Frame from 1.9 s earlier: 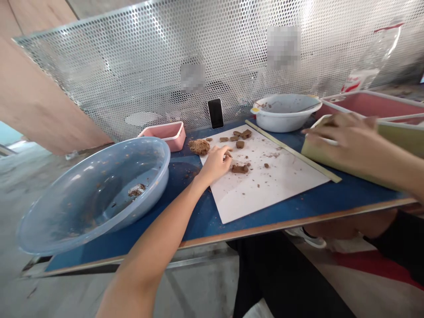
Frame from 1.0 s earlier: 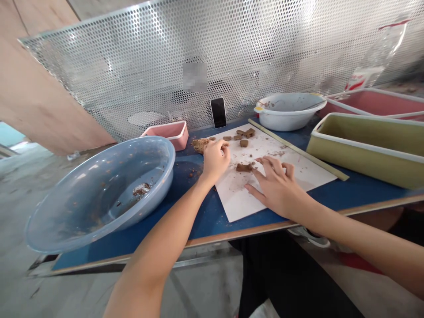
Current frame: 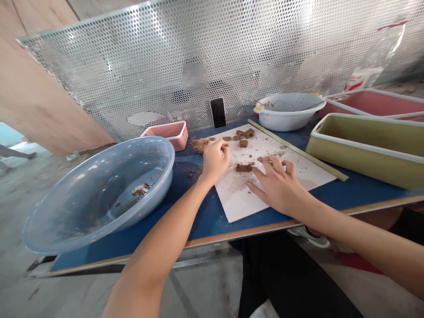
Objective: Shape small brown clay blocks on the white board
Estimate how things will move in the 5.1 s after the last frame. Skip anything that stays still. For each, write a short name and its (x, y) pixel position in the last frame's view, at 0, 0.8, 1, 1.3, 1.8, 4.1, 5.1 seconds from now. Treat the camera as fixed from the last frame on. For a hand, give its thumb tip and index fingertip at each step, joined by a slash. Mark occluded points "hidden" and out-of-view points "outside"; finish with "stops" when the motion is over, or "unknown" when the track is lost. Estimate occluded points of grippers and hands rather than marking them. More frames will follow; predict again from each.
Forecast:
left hand: (222, 148)/(230, 148) (226, 159)/(228, 159) (227, 160)/(228, 160) (235, 149)/(234, 154) (235, 143)/(237, 149) (227, 152)/(232, 153) (220, 155)/(226, 154)
right hand: (249, 180)/(254, 174) (243, 136)/(243, 139) (241, 142)/(241, 146) (237, 148)/(232, 145) (238, 143)/(237, 146) unknown

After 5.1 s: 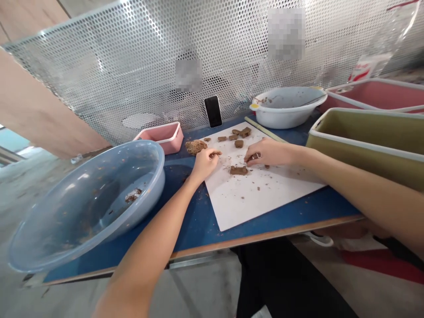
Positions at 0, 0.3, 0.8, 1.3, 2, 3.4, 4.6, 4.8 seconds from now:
small brown clay piece: (252, 158) (251, 161) (251, 162) (249, 151) (239, 153) (236, 149) (242, 147) (242, 148)
left hand: (215, 157)/(222, 155) (214, 156)/(221, 155) (216, 157)/(223, 156) (214, 153)/(220, 151) (241, 155)/(240, 159) (239, 141)/(230, 160) (217, 141)/(220, 148) (217, 141)/(222, 145)
right hand: (247, 164)/(247, 165) (249, 166)/(250, 170) (249, 166)/(253, 171) (246, 159)/(246, 158) (238, 159)/(239, 156) (238, 155)/(233, 152) (238, 150)/(240, 152) (239, 148)/(247, 157)

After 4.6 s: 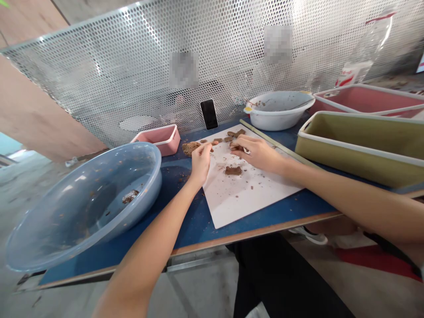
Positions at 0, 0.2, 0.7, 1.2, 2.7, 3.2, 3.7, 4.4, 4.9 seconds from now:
small brown clay piece: (236, 148) (236, 149) (235, 153) (235, 152) (232, 157) (230, 150) (231, 150) (238, 150) (234, 149)
left hand: (212, 143)/(216, 149) (212, 144)/(217, 147) (210, 147)/(216, 146) (211, 148)/(217, 146) (238, 156)/(228, 164) (233, 149)/(229, 156) (234, 150)/(231, 154) (215, 143)/(221, 145) (211, 145)/(218, 146)
right hand: (232, 152)/(234, 154) (233, 150)/(241, 158) (232, 153)/(236, 159) (231, 155)/(231, 156) (233, 159)/(233, 162) (232, 158)/(222, 149) (233, 153)/(229, 152) (235, 148)/(245, 157) (231, 151)/(234, 156)

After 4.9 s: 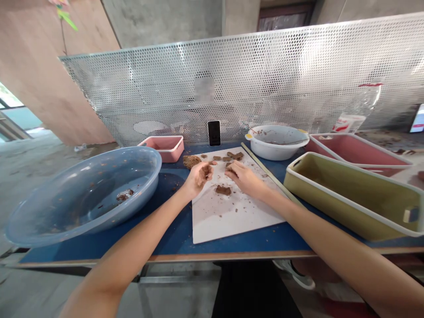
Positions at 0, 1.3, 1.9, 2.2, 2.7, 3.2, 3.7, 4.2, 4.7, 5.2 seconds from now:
small brown clay piece: (229, 170) (229, 177) (227, 176) (223, 181) hidden hidden hidden hidden hidden hidden
left hand: (209, 163)/(215, 165) (210, 164)/(213, 166) (210, 165)/(213, 166) (208, 166)/(211, 167) (209, 166)/(212, 167) (209, 166)/(212, 167) (210, 167)/(213, 168) (212, 169)/(216, 170) (223, 194)/(222, 183) (223, 194)/(224, 187)
right hand: (226, 172)/(228, 177) (223, 180)/(222, 179) (224, 182)/(224, 180) (223, 186)/(224, 186) (221, 190)/(219, 193) (220, 189)/(218, 191) (220, 189)/(220, 194) (221, 187)/(218, 186) (225, 188)/(223, 191) (224, 187)/(222, 191)

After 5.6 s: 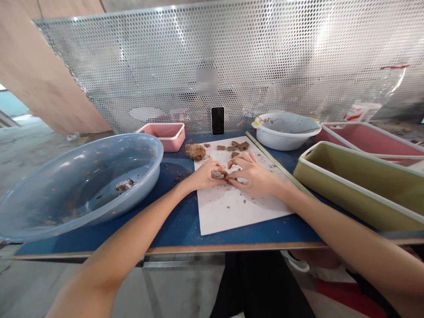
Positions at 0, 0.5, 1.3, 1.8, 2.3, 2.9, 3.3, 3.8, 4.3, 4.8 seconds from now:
left hand: (228, 184)/(228, 178) (229, 184)/(228, 178) (220, 174)/(225, 163) (211, 171)/(222, 165) (213, 172)/(222, 168) (211, 168)/(221, 163) (227, 173)/(228, 172) (230, 175)/(228, 176) stops
right hand: (230, 178)/(228, 183) (230, 179)/(228, 182) (238, 174)/(226, 173) (238, 181)/(223, 178) (226, 180)/(223, 181) (227, 180)/(226, 179) (229, 173)/(227, 172) (230, 173)/(228, 173) (232, 172)/(229, 173) (234, 170)/(234, 170)

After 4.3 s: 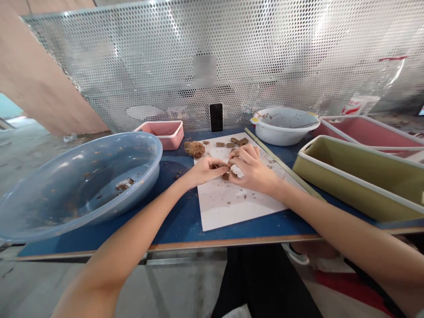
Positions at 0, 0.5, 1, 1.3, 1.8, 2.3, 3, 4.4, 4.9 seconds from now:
left hand: (231, 171)/(229, 174) (231, 171)/(228, 173) (228, 162)/(226, 169) (229, 162)/(224, 171) (218, 154)/(216, 158) (227, 161)/(223, 168) (225, 161)/(221, 168) (216, 163)/(222, 159) (216, 163)/(222, 160)
right hand: (231, 168)/(229, 169) (233, 166)/(234, 166) (234, 162)/(234, 161) (231, 165)/(228, 161) (230, 163)/(232, 167) (226, 168)/(225, 161) (227, 165)/(228, 163) (227, 170)/(231, 171) (227, 169)/(232, 172)

